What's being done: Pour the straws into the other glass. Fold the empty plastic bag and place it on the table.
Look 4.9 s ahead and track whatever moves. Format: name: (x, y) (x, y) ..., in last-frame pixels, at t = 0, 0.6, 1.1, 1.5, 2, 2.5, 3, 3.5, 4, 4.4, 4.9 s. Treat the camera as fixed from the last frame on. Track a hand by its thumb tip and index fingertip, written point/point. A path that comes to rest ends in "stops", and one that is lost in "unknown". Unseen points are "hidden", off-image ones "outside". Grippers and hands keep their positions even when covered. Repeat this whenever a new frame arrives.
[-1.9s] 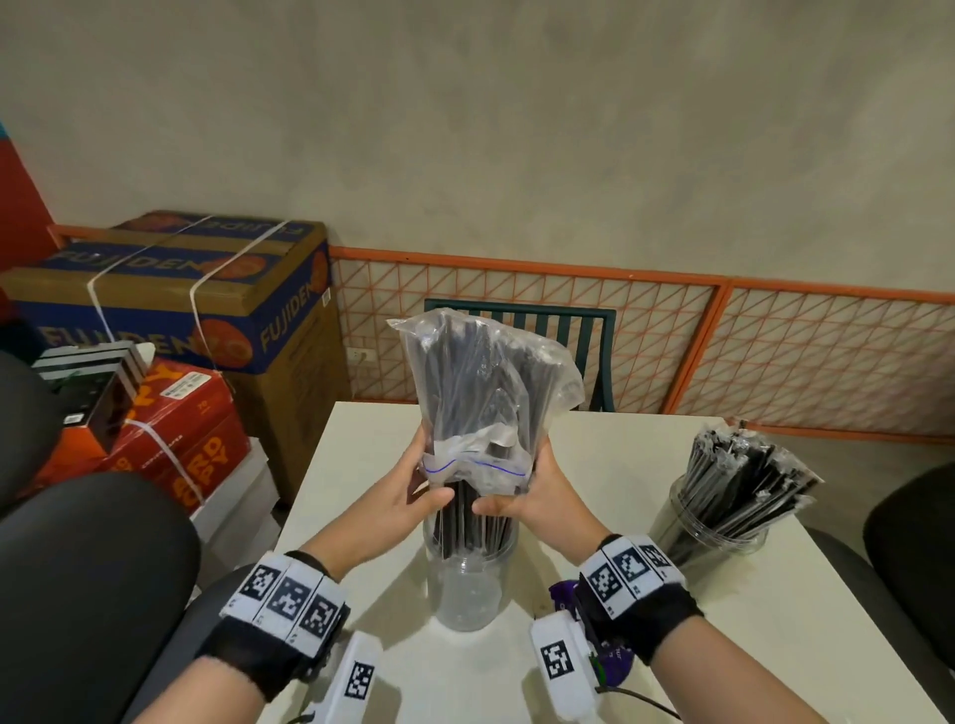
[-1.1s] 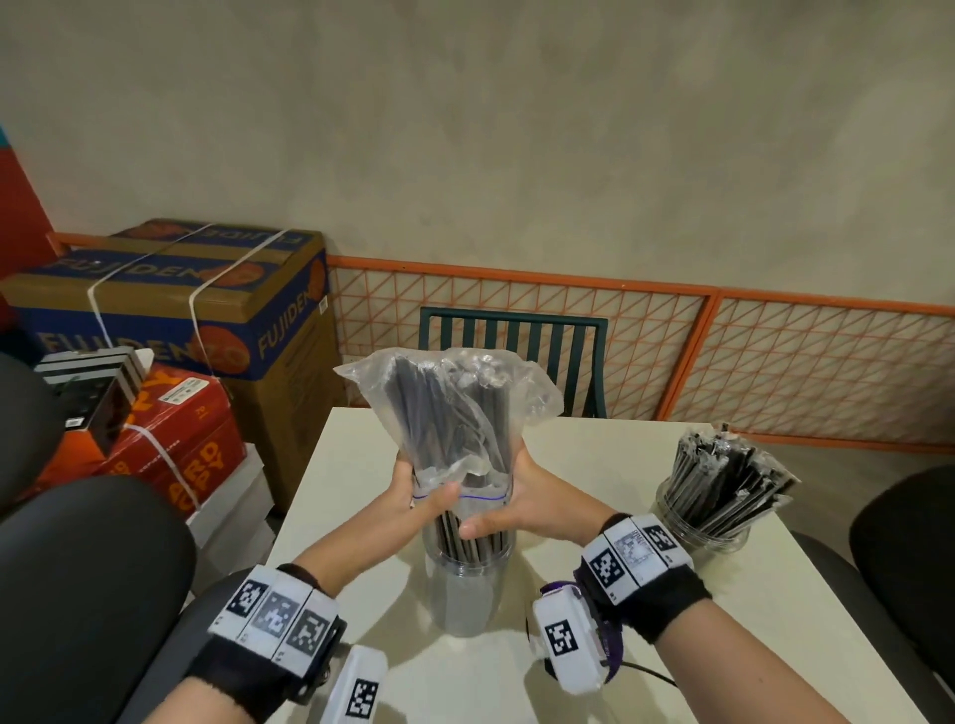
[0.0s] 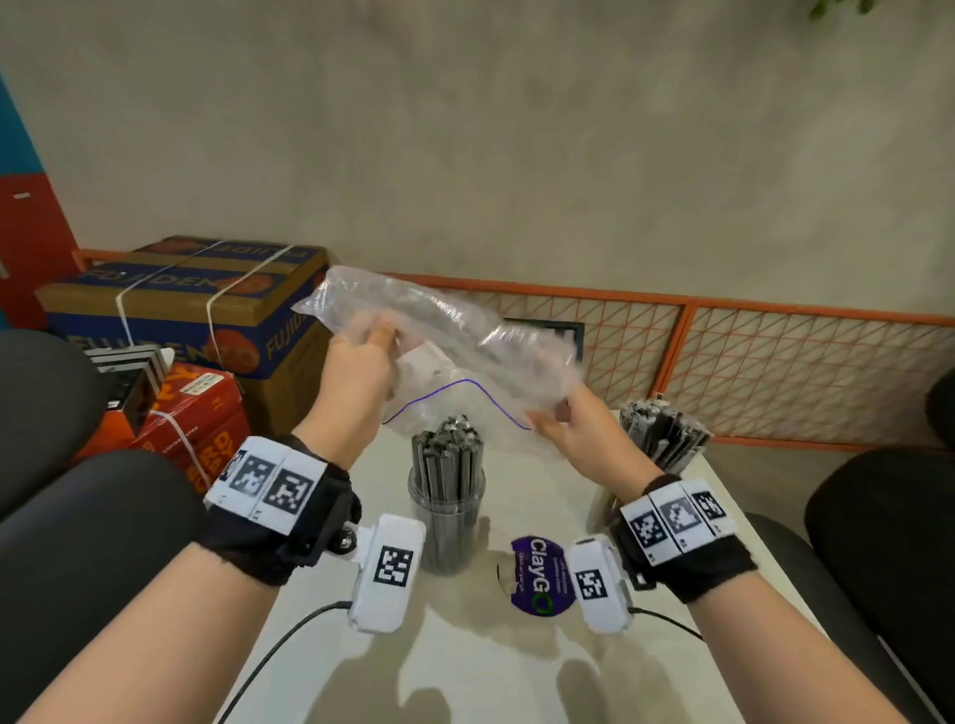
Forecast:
clear zip bag with blue seal: (448, 358) (561, 436) (637, 516) (592, 536) (609, 544) (626, 588) (669, 612) (655, 697) (661, 673) (667, 719) outside
left hand: (390, 329)/(411, 331) (600, 446)/(553, 391) (655, 583)/(645, 574) (595, 487)/(611, 498) (621, 497)/(636, 506) (618, 529)/(663, 559) (659, 694)/(648, 685) outside outside outside/(684, 682) outside/(694, 702)
right hand: (518, 409)/(523, 352) (665, 443)/(644, 434) (802, 460)/(773, 440) (756, 613)/(781, 634) outside/(761, 635) (892, 690)/(888, 667) outside outside/(836, 688) (834, 658)/(824, 672) (850, 690)/(861, 668) outside/(714, 686)

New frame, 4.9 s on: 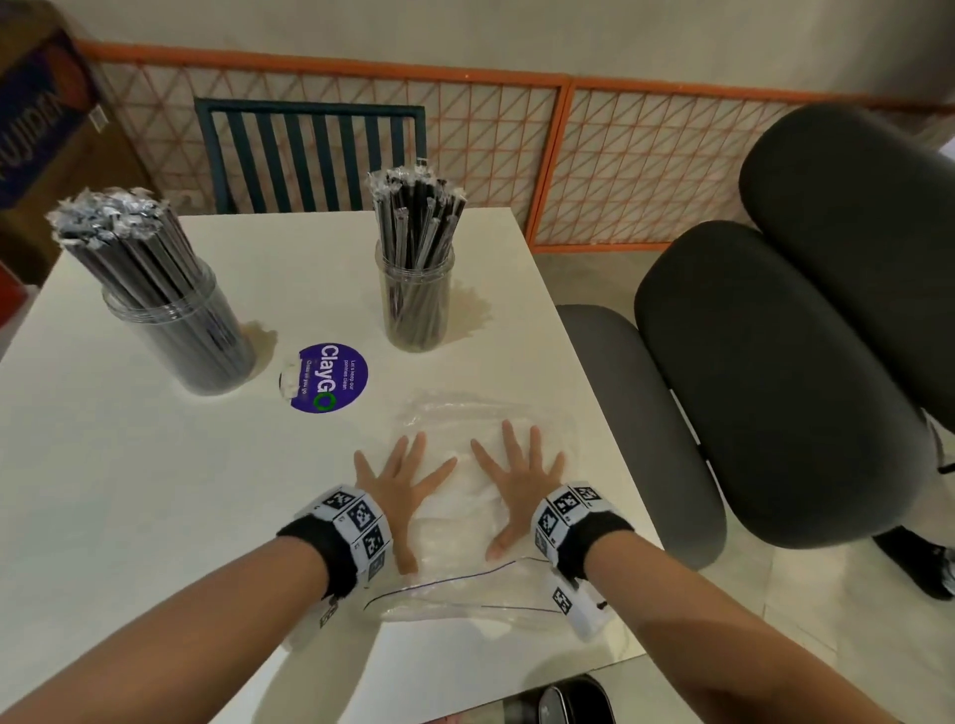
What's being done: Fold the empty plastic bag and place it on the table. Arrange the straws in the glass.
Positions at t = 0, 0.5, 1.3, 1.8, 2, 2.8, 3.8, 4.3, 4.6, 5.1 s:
clear zip bag with blue seal: (470, 500) (483, 474) (481, 457) stops
bunch of wrapped black straws: (415, 249) (415, 249) (415, 249) (418, 223) (421, 218) (416, 229) (417, 228) (414, 227) (413, 233) (412, 222)
left hand: (409, 577)/(452, 456) (425, 558)/(462, 468) (401, 272)/(367, 244) (460, 231)/(385, 180) (457, 224)/(376, 162) (422, 227)/(416, 192) (428, 240)/(420, 210) (425, 257)/(426, 204) (435, 249)/(421, 207) (419, 230)/(412, 203)
right hand: (492, 559)/(475, 442) (508, 563)/(493, 469) (450, 274)/(484, 221) (422, 275)/(453, 210) (413, 250)/(429, 209) (434, 252)/(423, 207) (435, 246)/(425, 212) (425, 248)/(427, 203) (422, 265)/(435, 229) (421, 237)/(421, 213)

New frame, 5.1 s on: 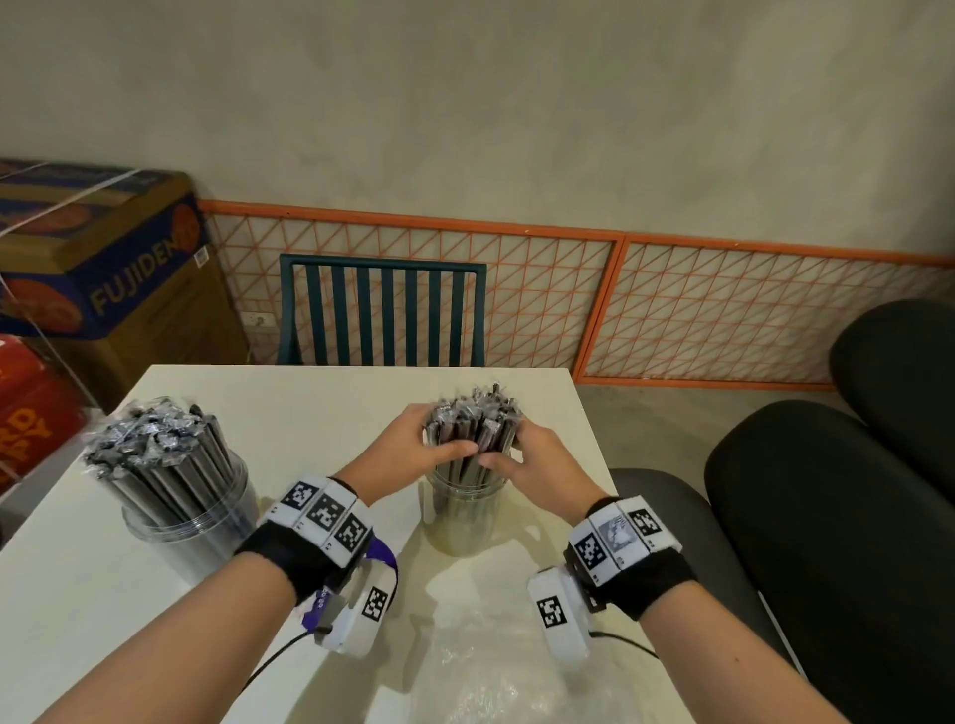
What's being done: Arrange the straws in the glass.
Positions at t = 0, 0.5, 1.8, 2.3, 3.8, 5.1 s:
left hand: (477, 446)/(470, 411) (506, 487)/(456, 387) (486, 447)/(477, 412) (474, 478)/(457, 410) (117, 519)/(121, 431) (144, 457)/(192, 395)
right hand: (477, 451)/(479, 417) (475, 489)/(478, 409) (481, 446)/(487, 399) (489, 484)/(486, 415) (140, 526)/(238, 418) (136, 485)/(190, 407)

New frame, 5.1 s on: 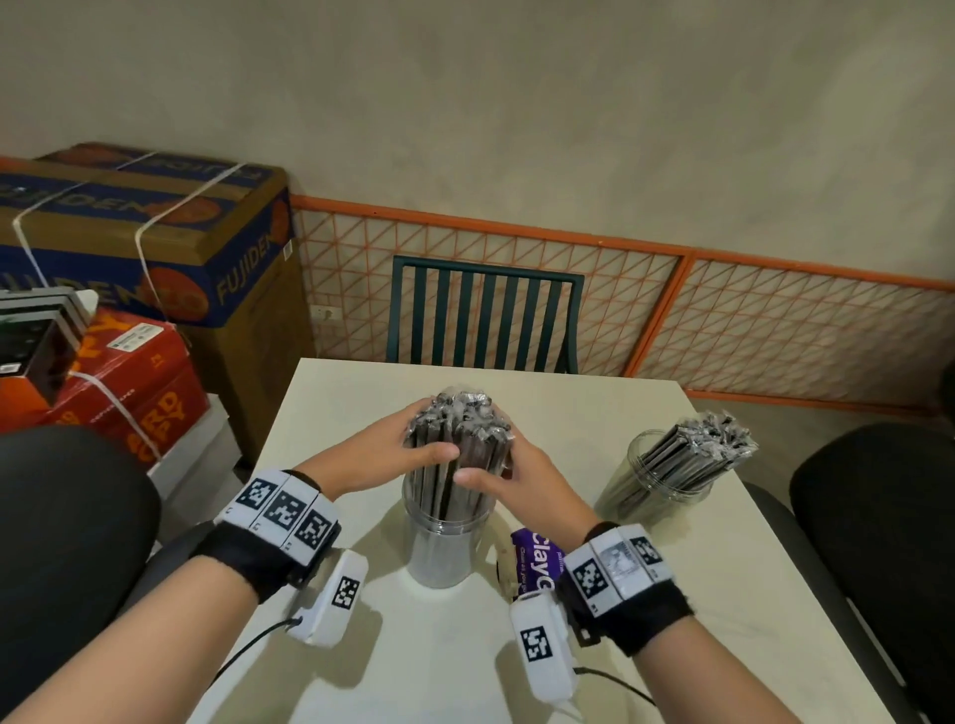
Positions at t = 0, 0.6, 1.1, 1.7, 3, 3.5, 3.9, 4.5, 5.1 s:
clear zip bag with blue seal: (787, 654) (787, 654) (787, 654) (787, 654) (787, 654) (787, 654) (787, 654) outside outside
thick bunch of wrapped straws: (454, 463) (453, 466) (451, 478) (447, 472) (445, 474) (441, 482) stops
left hand: (466, 450)/(464, 396) (489, 485)/(416, 416) (456, 517)/(439, 417) (462, 491)/(407, 397) (474, 483)/(436, 386) (446, 473)/(394, 386) (431, 624)/(432, 598) outside/(623, 685) outside
right hand: (451, 474)/(467, 406) (456, 510)/(453, 423) (485, 531)/(479, 428) (486, 491)/(504, 417) (443, 490)/(484, 402) (482, 494)/(521, 408) (670, 647)/(652, 610) outside outside

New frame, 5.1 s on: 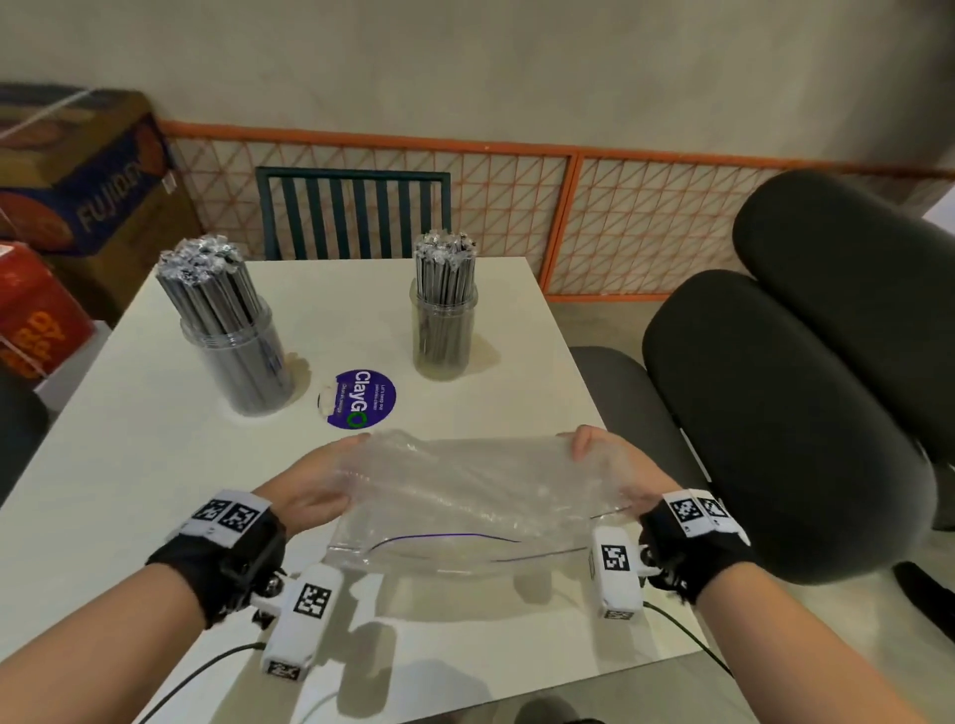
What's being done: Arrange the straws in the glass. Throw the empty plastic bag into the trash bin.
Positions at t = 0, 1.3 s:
clear zip bag with blue seal: (477, 496) (448, 403)
clear zip bag with dark seal: (477, 515) (446, 401)
left hand: (397, 473)/(407, 446) (462, 398)/(469, 403)
right hand: (566, 473)/(569, 457) (475, 460)/(445, 412)

